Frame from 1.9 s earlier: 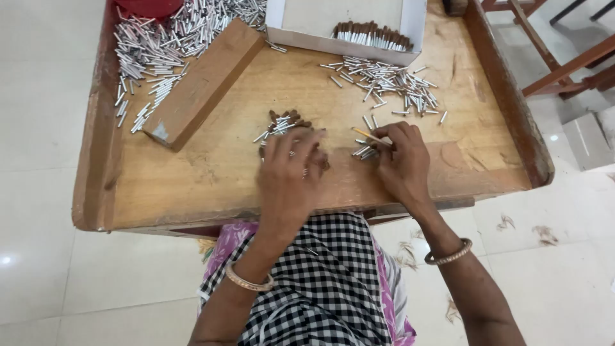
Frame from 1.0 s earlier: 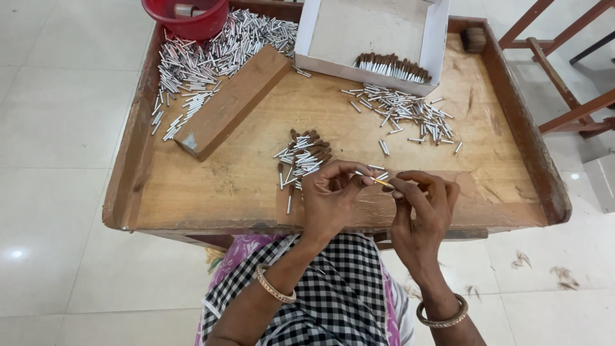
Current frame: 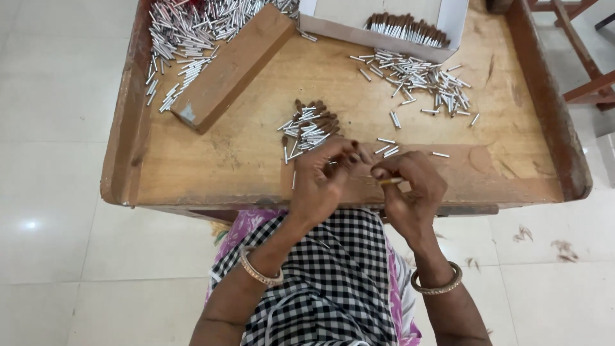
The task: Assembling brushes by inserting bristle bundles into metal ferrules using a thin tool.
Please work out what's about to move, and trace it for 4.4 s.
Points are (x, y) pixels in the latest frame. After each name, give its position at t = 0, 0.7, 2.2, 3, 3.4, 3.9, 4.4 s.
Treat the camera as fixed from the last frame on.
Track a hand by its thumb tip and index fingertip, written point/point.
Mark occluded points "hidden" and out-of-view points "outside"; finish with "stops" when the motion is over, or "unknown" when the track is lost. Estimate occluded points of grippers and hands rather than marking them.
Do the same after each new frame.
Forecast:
thin yellow-tipped stick tool: (392, 181) hidden hidden (423, 161) (402, 166) hidden hidden
metal ferrule with bristles: (355, 149) (368, 175) (367, 178) hidden hidden hidden hidden
metal ferrule with bristles: hidden hidden hidden (395, 169) (367, 152) (388, 166) (376, 169)
left hand: (358, 160)/(367, 158) (360, 171)/(361, 164) (369, 190)/(373, 186) (389, 169)/(391, 157) (374, 156)/(374, 149) (384, 174)/(386, 163) (380, 181)/(386, 177)
right hand: (379, 168)/(384, 169) (387, 178)/(389, 165) (371, 192)/(374, 188) (404, 167)/(403, 159) (423, 174)/(413, 167) (403, 175)/(402, 165) (403, 179)/(395, 169)

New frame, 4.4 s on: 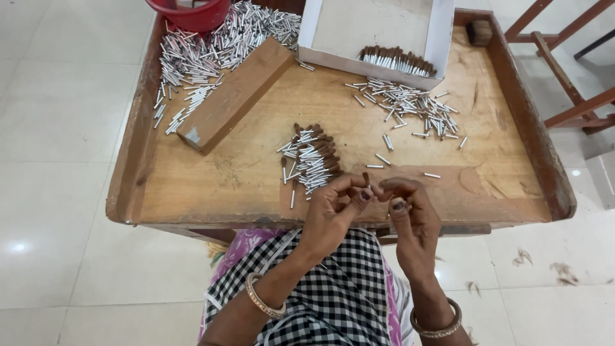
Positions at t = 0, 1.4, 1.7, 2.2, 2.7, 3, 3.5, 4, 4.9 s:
thin yellow-tipped stick tool: hidden (383, 199) (377, 200) (443, 219) (377, 226) (408, 214) (426, 218) (430, 216) (306, 117)
pile of bristled ferrules: (311, 158) (311, 158) (311, 158) (311, 158) (311, 158) (315, 166) (313, 157) (308, 86) (297, 94)
metal ferrule with bristles: hidden (352, 187) (356, 191) (375, 209) (349, 190) hidden hidden hidden hidden
left hand: (372, 195)/(378, 192) (356, 191)/(354, 185) (364, 193)/(361, 189) (367, 213)/(378, 205) (353, 200)/(358, 200) (306, 147)/(313, 128) (354, 186)/(340, 137) (328, 103)/(322, 75) (288, 165)/(284, 159)
right hand: (394, 193)/(386, 183) (405, 208)/(392, 199) (393, 203)/(383, 196) (387, 202)/(384, 200) (369, 209)/(369, 212) (390, 198)/(392, 201) (411, 195)/(408, 200) (414, 194)/(411, 197) (306, 124)/(304, 111)

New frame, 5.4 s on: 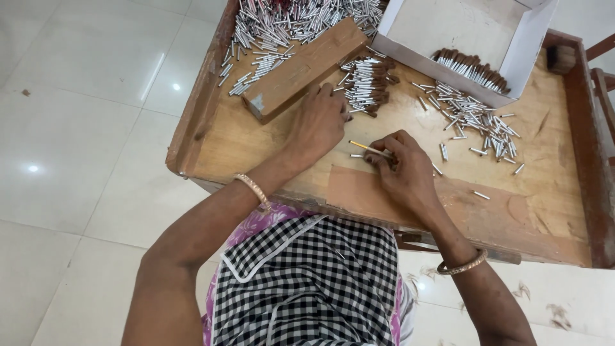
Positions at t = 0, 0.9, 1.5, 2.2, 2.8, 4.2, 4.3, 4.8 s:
thin yellow-tipped stick tool: (372, 150) (461, 141) (475, 205) (425, 210) (429, 218) hidden hidden (433, 245)
metal ferrule with bristles: (360, 146) (369, 134) (368, 121) stops
metal ferrule with bristles: hidden hidden (436, 204) (402, 193) (404, 198) (405, 204) (407, 206) (400, 200)
left hand: (345, 116)/(338, 111) (350, 132)/(352, 125) (421, 199)/(425, 192) (403, 196)/(403, 194) (408, 202)/(407, 202) (402, 216)/(410, 215) (404, 216)/(412, 212) (398, 209)/(405, 208)
right hand: (374, 159)/(374, 149) (456, 148)/(457, 144) (428, 200)/(446, 184) (444, 221)/(435, 211) (447, 229)/(440, 220) (442, 225)/(444, 206) (416, 224)/(419, 214) (431, 228)/(425, 226)

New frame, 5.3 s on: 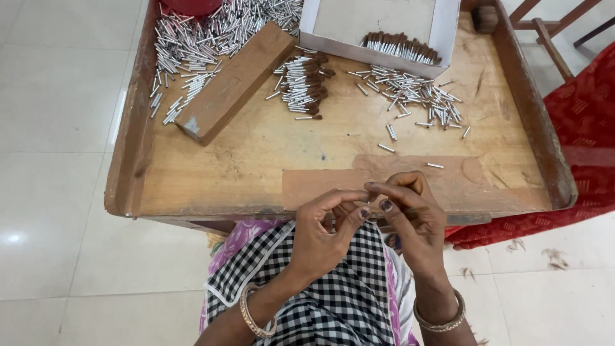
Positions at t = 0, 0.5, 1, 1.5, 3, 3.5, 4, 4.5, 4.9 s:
thin yellow-tipped stick tool: (413, 218) (434, 212) (412, 201) hidden (362, 189) (414, 202) (372, 214) (400, 149) (379, 150)
metal ferrule with bristles: (370, 199) (365, 207) (359, 192) (353, 187) (310, 167) stops
metal ferrule with bristles: hidden hidden hidden hidden (343, 181) (359, 193) (328, 182) (335, 181) hidden
left hand: (367, 212)/(368, 196) (359, 212)/(361, 202) (353, 202)/(356, 196) (343, 196)/(350, 192) (347, 181)/(351, 176) (353, 204)/(359, 191) (334, 186)/(343, 192) (326, 188)/(329, 180) (346, 173)/(346, 163)
right hand: (383, 203)/(374, 187) (374, 199)/(370, 197) (368, 199)/(366, 187) (388, 190)/(374, 186) (371, 192)/(366, 186) (371, 188)/(366, 186) (366, 195)/(359, 199) (393, 148)/(393, 141) (386, 161)/(381, 154)

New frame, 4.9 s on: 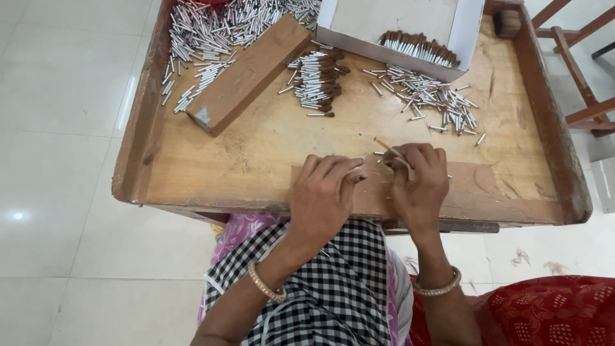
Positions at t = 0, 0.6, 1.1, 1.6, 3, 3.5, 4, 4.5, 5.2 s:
thin yellow-tipped stick tool: (392, 151) (380, 183) (382, 193) (434, 212) (380, 193) (372, 191) (429, 209) (402, 193) (393, 195)
metal ferrule with bristles: hidden (349, 170) (357, 181) (373, 197) hidden hidden (319, 185) stops
metal ferrule with bristles: hidden (381, 153) (381, 153) (381, 153) (342, 179) (350, 180) (368, 202) (340, 197) hidden
left hand: (357, 173)/(359, 163) (358, 174)/(357, 172) (368, 184)/(366, 180) (366, 201)/(372, 191) (348, 180)/(348, 176) (351, 184)/(354, 174) (368, 209)/(371, 204) (323, 199)/(341, 192) (365, 191)/(365, 184)
right hand: (398, 163)/(393, 155) (401, 191)/(392, 182) (399, 200)/(389, 188) (384, 190)/(383, 187) (389, 199)/(384, 187) (384, 193)/(379, 188) (384, 198)/(378, 195) (414, 197)/(410, 187) (412, 201)/(403, 193)

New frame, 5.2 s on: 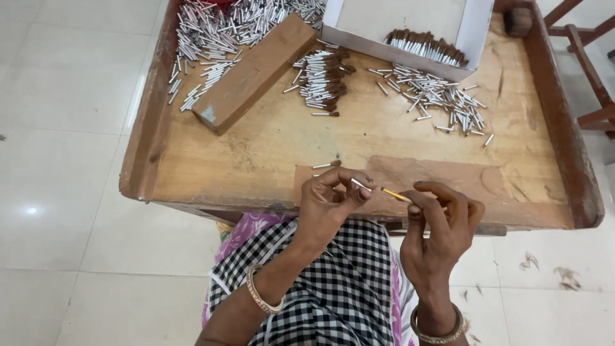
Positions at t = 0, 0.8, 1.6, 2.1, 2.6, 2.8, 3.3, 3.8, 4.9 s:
thin yellow-tipped stick tool: (398, 196) (403, 196) (433, 205) (376, 217) (409, 157) (415, 189) (382, 193) (439, 218) (323, 246)
metal ferrule with bristles: (360, 185) (370, 182) (371, 196) (348, 195) hidden hidden hidden hidden hidden
metal ferrule with bristles: hidden hidden hidden hidden hidden (377, 194) (355, 182) (377, 203) (327, 180)
left hand: (370, 192)/(370, 185) (365, 195)/(371, 183) (365, 207)/(372, 199) (350, 201)/(361, 197) (358, 182)/(360, 165) (371, 183)/(372, 182) (365, 186)/(363, 181) (368, 207)/(376, 201) (317, 183)/(322, 175)
right hand: (417, 203)/(407, 194) (400, 202)/(398, 196) (405, 202)/(386, 194) (396, 196)/(384, 200) (397, 168)/(395, 164) (385, 185)/(390, 174) (409, 203)/(394, 193) (386, 199)/(384, 195) (332, 254)/(331, 247)

